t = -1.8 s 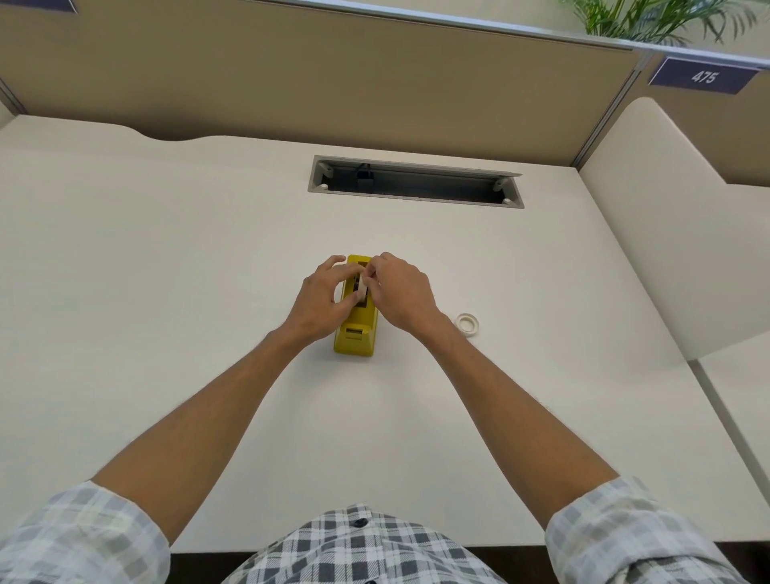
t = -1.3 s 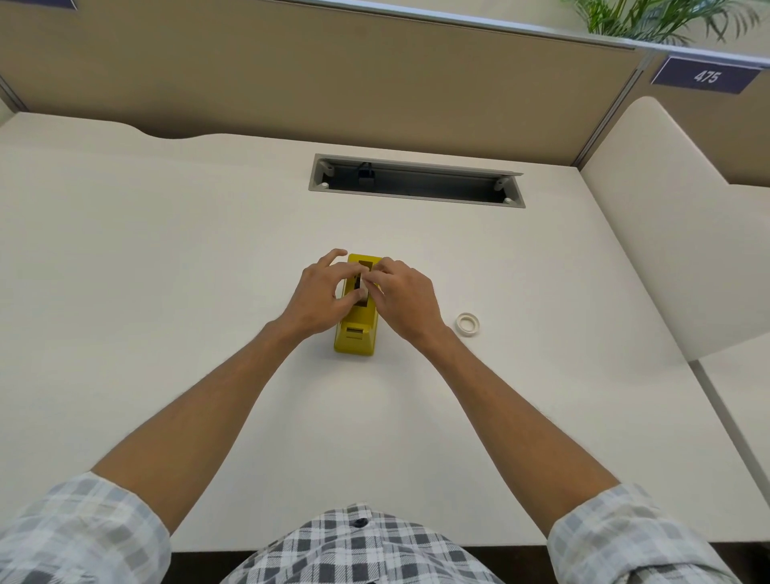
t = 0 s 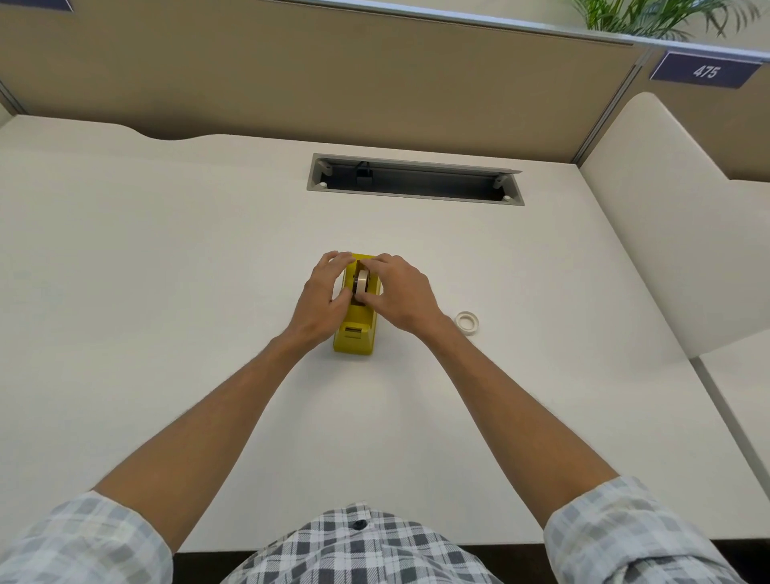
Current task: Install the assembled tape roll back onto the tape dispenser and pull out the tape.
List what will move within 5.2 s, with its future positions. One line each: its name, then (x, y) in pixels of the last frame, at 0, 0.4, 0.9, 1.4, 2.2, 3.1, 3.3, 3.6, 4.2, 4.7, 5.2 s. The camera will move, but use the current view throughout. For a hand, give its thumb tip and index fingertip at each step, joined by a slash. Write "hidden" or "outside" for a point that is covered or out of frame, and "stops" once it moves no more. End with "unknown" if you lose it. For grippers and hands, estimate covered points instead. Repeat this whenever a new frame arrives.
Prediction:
left hand: (344, 286)/(356, 257) (347, 295)/(350, 262) (365, 290)/(362, 263) (360, 290)/(367, 276) (343, 287)/(348, 258) (352, 296)/(344, 261) (357, 292)/(357, 254) (357, 288)/(361, 258) (359, 289)/(361, 266) (355, 299)/(360, 269) (365, 293)/(362, 269)
right hand: (358, 291)/(362, 267) (359, 286)/(364, 264) (362, 291)/(361, 276) (369, 292)/(372, 271) (364, 283)/(370, 282) (359, 279)/(372, 296) (360, 277)/(372, 295) (361, 278)/(371, 293) (361, 275)/(369, 282) (359, 280)/(362, 281) (365, 283)/(365, 291)

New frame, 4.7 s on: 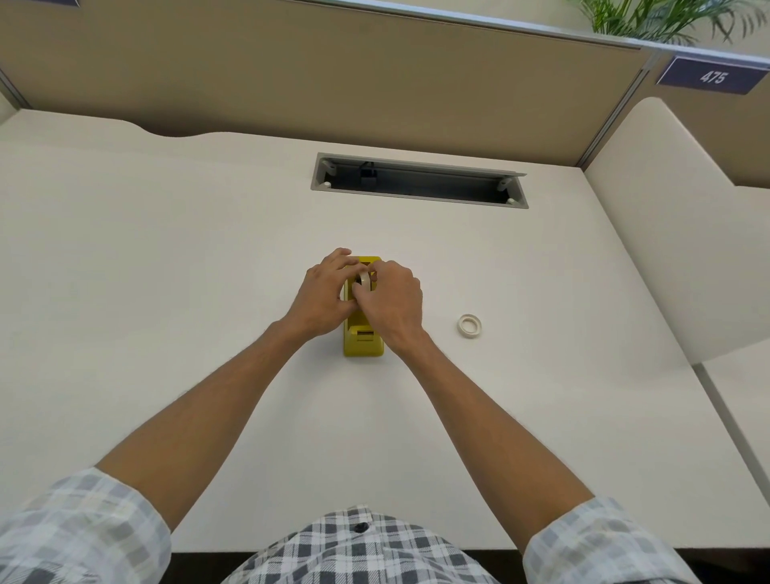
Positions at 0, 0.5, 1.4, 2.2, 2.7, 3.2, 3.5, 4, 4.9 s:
left hand: (358, 300)/(364, 270) (369, 295)/(366, 270) (363, 284)/(367, 271) (367, 289)/(363, 261) stops

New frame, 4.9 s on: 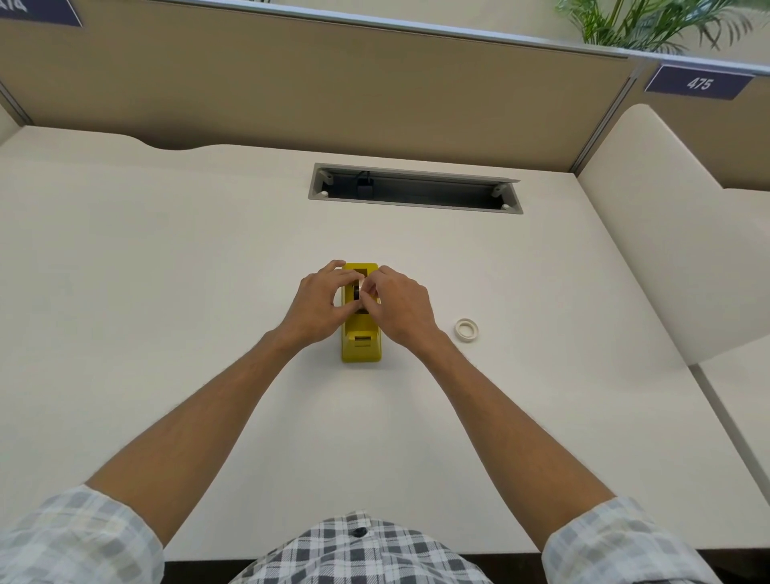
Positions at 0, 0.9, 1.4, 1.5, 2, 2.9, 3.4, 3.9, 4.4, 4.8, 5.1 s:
left hand: (364, 299)/(364, 278) (349, 308)/(357, 273) (350, 309)/(355, 272) (350, 309)/(354, 273) (350, 308)/(351, 300) (348, 310)/(353, 308) (348, 320)/(350, 317) (355, 342)/(350, 330) (357, 348)/(347, 331) stops
right hand: (364, 286)/(367, 290) (365, 303)/(366, 305) (363, 316)/(364, 317) (365, 317)/(365, 319) (366, 333)/(364, 333) (368, 350)/(368, 352) (368, 358)/(367, 355) (368, 354)/(365, 349) (366, 358)/(371, 352) (368, 344)/(374, 330) (368, 347)/(372, 330)

